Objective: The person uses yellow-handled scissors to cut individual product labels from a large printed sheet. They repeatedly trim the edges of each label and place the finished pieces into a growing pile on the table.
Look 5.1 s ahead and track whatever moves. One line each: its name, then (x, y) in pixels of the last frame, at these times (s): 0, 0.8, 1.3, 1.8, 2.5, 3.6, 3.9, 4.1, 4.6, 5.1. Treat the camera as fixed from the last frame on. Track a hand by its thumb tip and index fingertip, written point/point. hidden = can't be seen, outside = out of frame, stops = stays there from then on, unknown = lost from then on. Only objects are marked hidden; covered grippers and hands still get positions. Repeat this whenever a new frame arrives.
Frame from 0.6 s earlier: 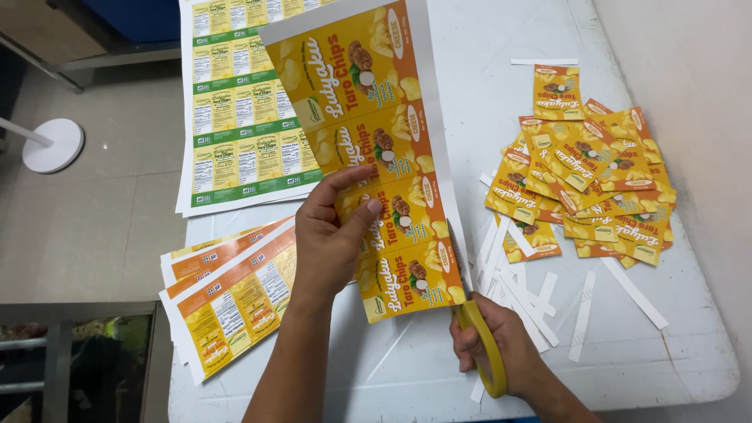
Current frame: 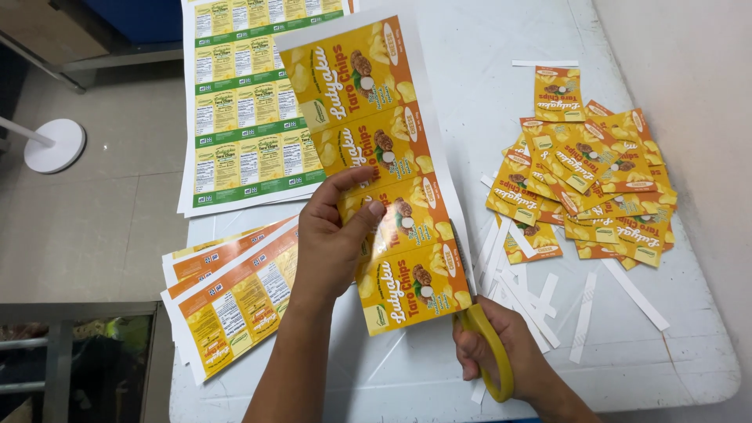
strip of yellow Taro Chips labels: (376, 169) (388, 187) (398, 205) (397, 193) (396, 196) (412, 226) (412, 226) (412, 227) (424, 241) (428, 252)
yellow-handled scissors: (476, 313) (478, 313) (478, 313) (489, 320) (487, 323) (491, 319) (491, 319) (490, 319) (495, 311) (494, 314)
left hand: (380, 205)/(370, 175) (395, 229)/(389, 199) (395, 229)/(386, 200) (397, 236)/(390, 205) (395, 235)/(388, 204) (406, 252)/(403, 222) (407, 253)/(404, 223) (407, 254)/(404, 222) (408, 224)/(405, 205) (413, 237)/(413, 214)
right hand: (457, 333)/(463, 341) (455, 331)/(460, 334) (457, 335)/(462, 335) (455, 339)/(460, 334) (454, 335)/(455, 331) (450, 347)/(449, 306) (448, 341)/(448, 309) (446, 347)/(446, 308) (458, 357)/(454, 303) (456, 345)/(457, 303)

